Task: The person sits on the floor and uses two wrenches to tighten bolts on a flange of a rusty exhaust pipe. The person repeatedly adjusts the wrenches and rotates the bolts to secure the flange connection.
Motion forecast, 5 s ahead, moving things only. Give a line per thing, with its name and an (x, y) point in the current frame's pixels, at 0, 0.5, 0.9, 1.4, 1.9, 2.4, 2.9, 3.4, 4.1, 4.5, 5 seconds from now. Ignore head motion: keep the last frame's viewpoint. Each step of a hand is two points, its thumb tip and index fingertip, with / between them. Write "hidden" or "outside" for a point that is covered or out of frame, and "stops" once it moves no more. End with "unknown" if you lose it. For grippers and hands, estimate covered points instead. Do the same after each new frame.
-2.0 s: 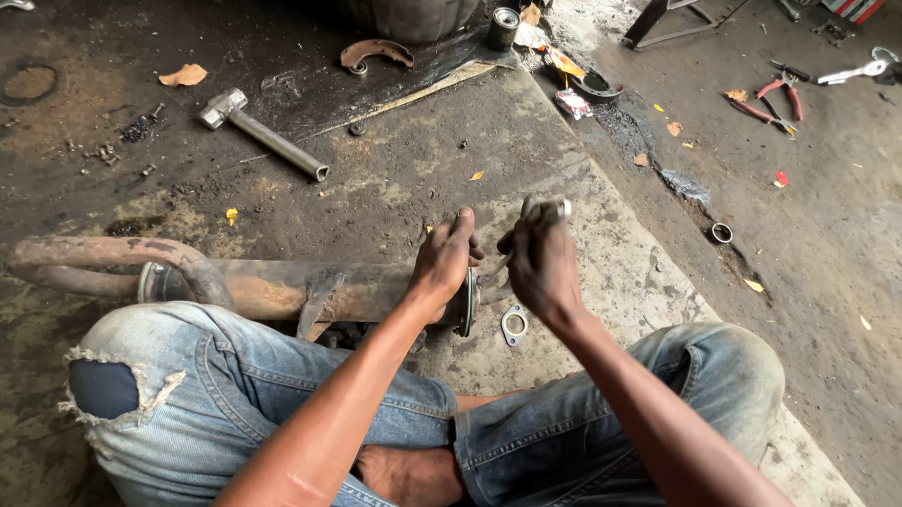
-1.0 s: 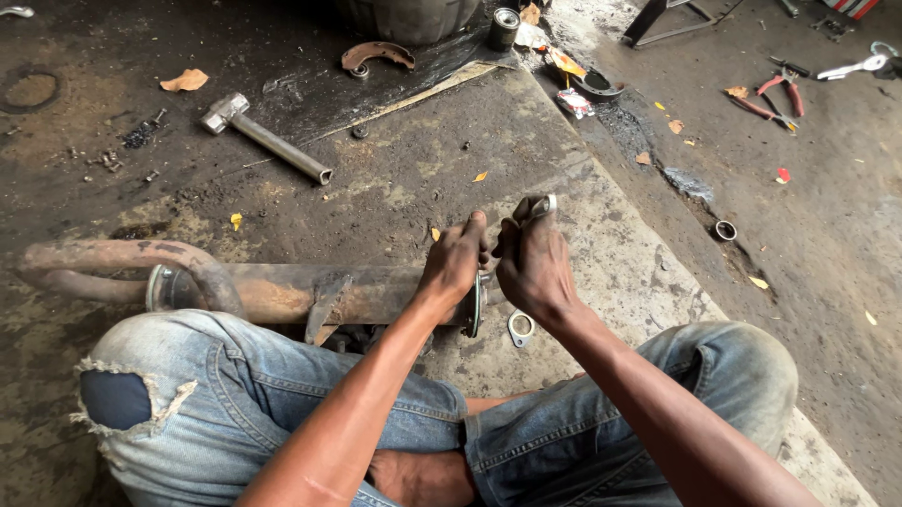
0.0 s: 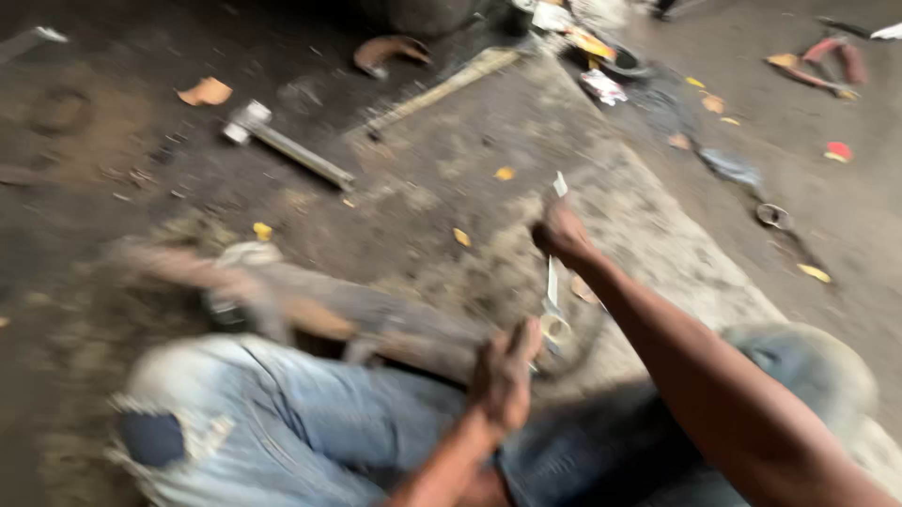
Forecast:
rusty exhaust muffler with pipes: (352, 317) (386, 317) (386, 317) (386, 317) (386, 317) (386, 317) (377, 308) (371, 298) (374, 295) (373, 298) (368, 304)
long ring spanner: (555, 239) (584, 274) (596, 280) (600, 298) (607, 326) (600, 295) (578, 260) (576, 233) (572, 223) (568, 223) (604, 250)
short open-end spanner: (504, 271) (508, 280) (539, 282) (555, 301) (555, 304) (555, 302) (532, 278) (524, 250) (528, 245) (527, 247) (507, 240)
left hand: (527, 310)/(534, 343) (520, 303)/(520, 281) (532, 307)/(527, 259) (554, 319)/(548, 293) (561, 328)/(552, 279) (559, 324)/(556, 308) (539, 290)/(538, 284) (545, 294)/(526, 265) (522, 279)/(528, 262) (528, 286)/(524, 258) (516, 238)/(510, 246)
right hand: (555, 204)/(551, 205) (570, 246)/(576, 232) (583, 249)/(598, 248) (597, 264)/(623, 268) (608, 312)/(622, 325) (635, 257)/(624, 268) (607, 195)/(598, 212) (574, 172)/(584, 212) (567, 171)/(569, 192) (561, 169)/(562, 193) (590, 229)/(607, 245)

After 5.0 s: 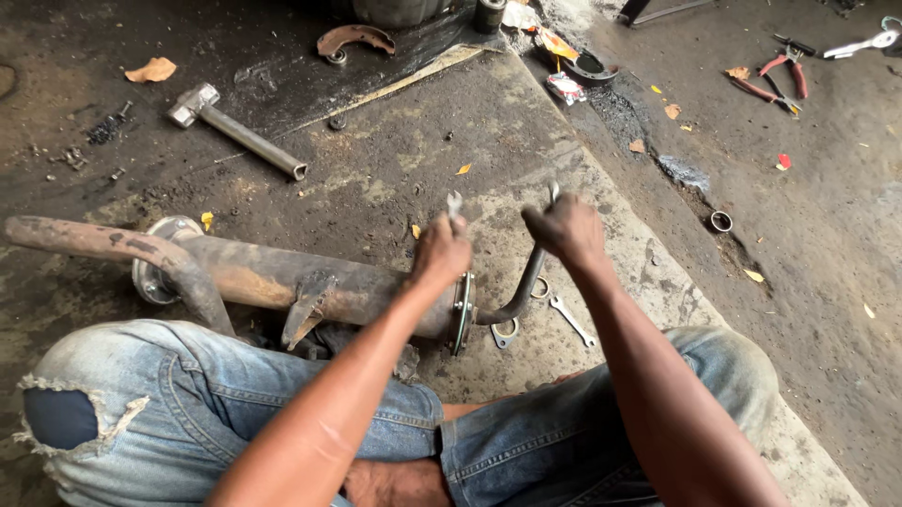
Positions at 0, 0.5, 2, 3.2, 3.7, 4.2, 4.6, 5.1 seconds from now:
rusty exhaust muffler with pipes: (310, 284) (322, 294) (325, 264) (273, 265) stops
long ring spanner: (547, 232) (555, 268) (659, 249) (539, 222) (498, 251) (495, 230) stops
short open-end spanner: (454, 221) (423, 257) (380, 217) (423, 217) (439, 221) (450, 220) stops
left hand: (462, 219)/(457, 228) (398, 345)/(404, 241) (372, 284)/(366, 223) (433, 222)/(436, 233) (455, 231)/(447, 232) (458, 233)/(449, 226) (453, 237)/(448, 232) (463, 234)/(459, 224)
right hand: (534, 211)/(550, 228) (543, 249)/(545, 262) (621, 194)/(622, 203) (567, 169)/(541, 222) (490, 223)/(481, 248) (495, 186)/(488, 222) (484, 187)/(486, 232) (488, 184)/(494, 227)

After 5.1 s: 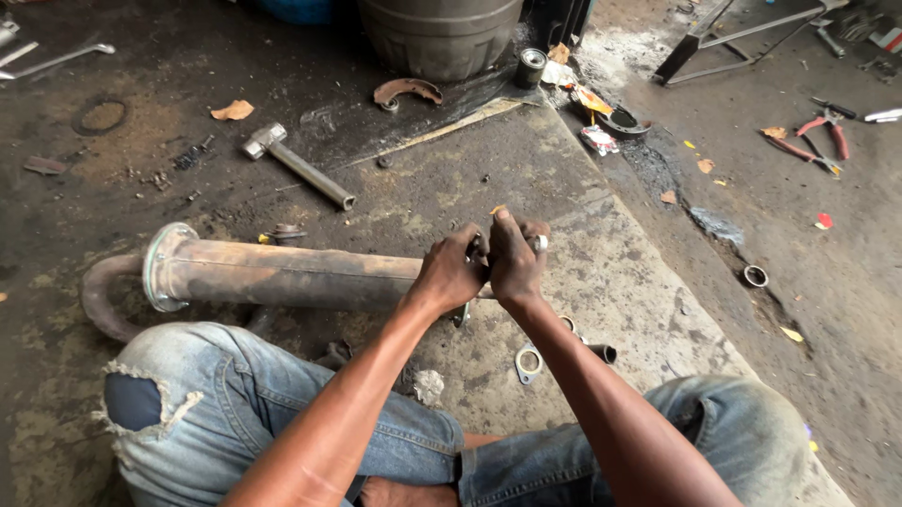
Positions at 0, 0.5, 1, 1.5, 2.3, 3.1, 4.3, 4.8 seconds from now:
long ring spanner: (510, 258) (505, 255) (507, 254) (540, 246) (502, 254) (488, 254) (513, 226) (508, 263)
short open-end spanner: (476, 249) (474, 255) (475, 254) (439, 225) (462, 223) stops
left hand: (485, 260)/(482, 251) (485, 267)/(475, 252) (473, 275)/(474, 255) (452, 235)/(450, 230) (469, 238)/(467, 232) stops
right hand: (507, 213)/(511, 253) (496, 209)/(507, 243) (491, 208)/(500, 237) (520, 249)/(542, 252) (493, 261)/(491, 258) (483, 247)/(474, 250) (487, 246)/(487, 242) (485, 272)/(493, 268)

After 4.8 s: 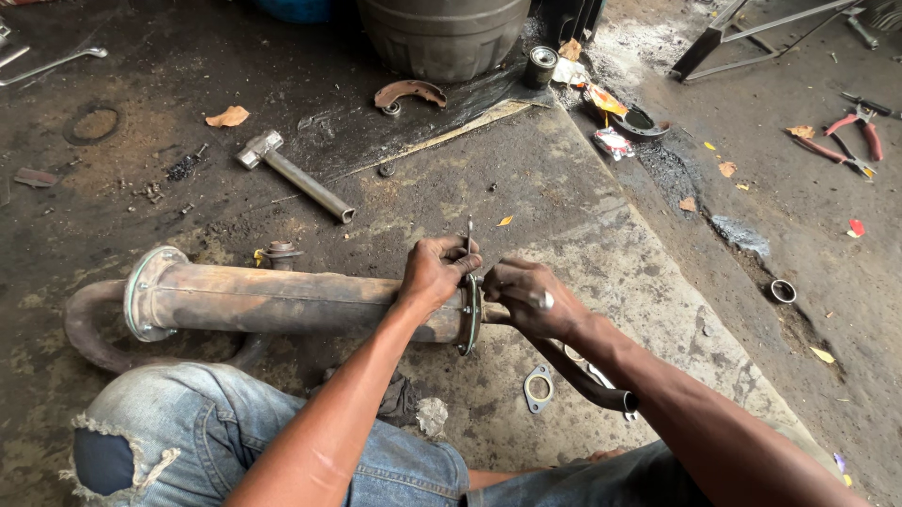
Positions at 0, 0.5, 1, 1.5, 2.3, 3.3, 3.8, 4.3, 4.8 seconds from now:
long ring spanner: (514, 292) (508, 215) (518, 258) (503, 208) (515, 282) (498, 223) (492, 226) (497, 223) (490, 221)
short open-end spanner: (469, 244) (474, 253) (466, 242) (474, 247) (466, 241) (448, 238) stops
left hand: (476, 262)/(476, 252) (481, 272)/(481, 261) (475, 261)/(473, 251) (481, 266)/(478, 253) (475, 259)/(473, 247) (451, 258)/(450, 254) (458, 275)/(449, 257) stops
right hand: (490, 301)/(499, 297) (494, 240)/(492, 241) (511, 271)/(493, 277) (489, 244)/(485, 242) (489, 280)/(489, 287) (479, 282)/(493, 254) (475, 276)/(495, 259) stops

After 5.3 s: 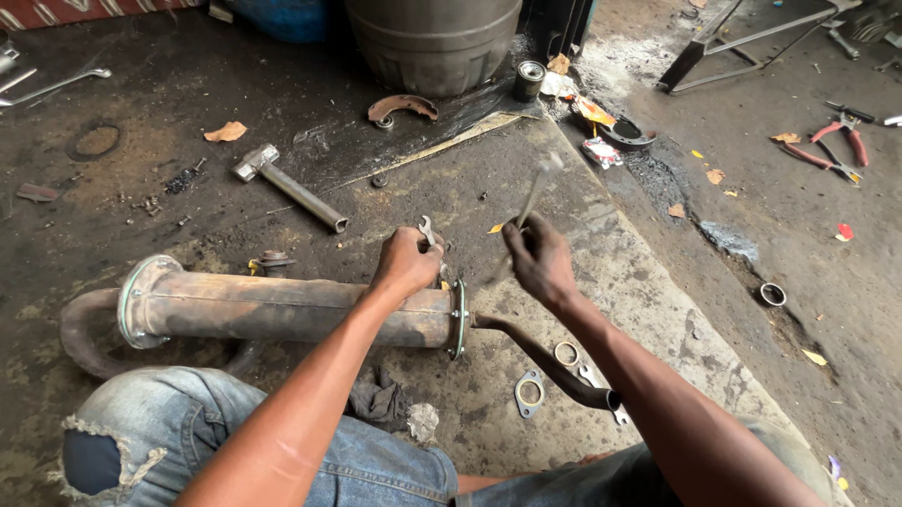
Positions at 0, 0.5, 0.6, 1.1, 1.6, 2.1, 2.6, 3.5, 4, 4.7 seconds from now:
long ring spanner: (521, 223) (520, 267) (517, 272) (505, 300) (486, 215) (501, 221) (504, 276) (464, 246) (510, 235) (492, 235)
short open-end spanner: (430, 242) (444, 244) (451, 249) (461, 246) (471, 254) (461, 246) stops
left hand: (437, 251)/(441, 247) (449, 258)/(447, 260) (454, 261)/(452, 262) (464, 261)/(460, 252) (463, 274)/(466, 260) (461, 267)/(457, 257) (460, 270)/(458, 261) (461, 271)/(460, 265) (459, 268)/(451, 259) (445, 278)/(456, 259)
right hand: (510, 230)/(509, 240) (508, 265)/(499, 276) (509, 270)/(498, 280) (494, 304)/(486, 304) (478, 220)/(473, 238) (488, 236)/(488, 242) (482, 289)/(475, 287) (464, 252)/(460, 265) (490, 250)/(486, 254) (487, 258)/(486, 234)

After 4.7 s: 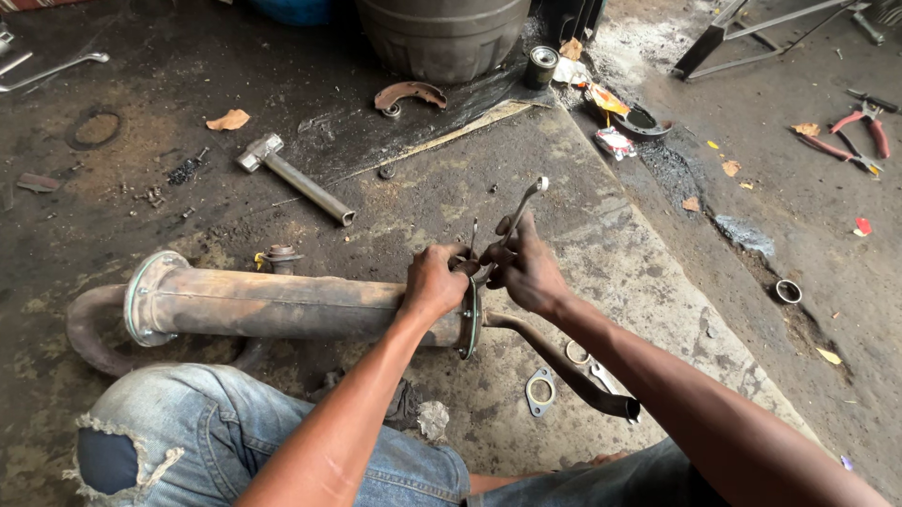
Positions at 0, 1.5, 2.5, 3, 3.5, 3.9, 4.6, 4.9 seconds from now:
long ring spanner: (510, 231) (525, 260) (522, 276) (502, 238) (509, 249) (517, 249) (495, 237) (488, 264)
short open-end spanner: (472, 245) (480, 266) (485, 271) (488, 267) (481, 272) stops
left hand: (460, 275)/(471, 255) (473, 318)/(468, 276) (479, 302)/(480, 289) (483, 305)/(486, 291) (484, 314)/(476, 293) (475, 316)/(474, 293) (481, 315)/(476, 293) (488, 316)/(476, 288)
right hand: (505, 255)/(504, 231) (510, 282)/(512, 275) (507, 247)/(499, 248) (508, 202)/(520, 193) (505, 238)/(502, 239) (511, 249)/(513, 247) (503, 214)/(489, 244) (477, 247)/(478, 257)

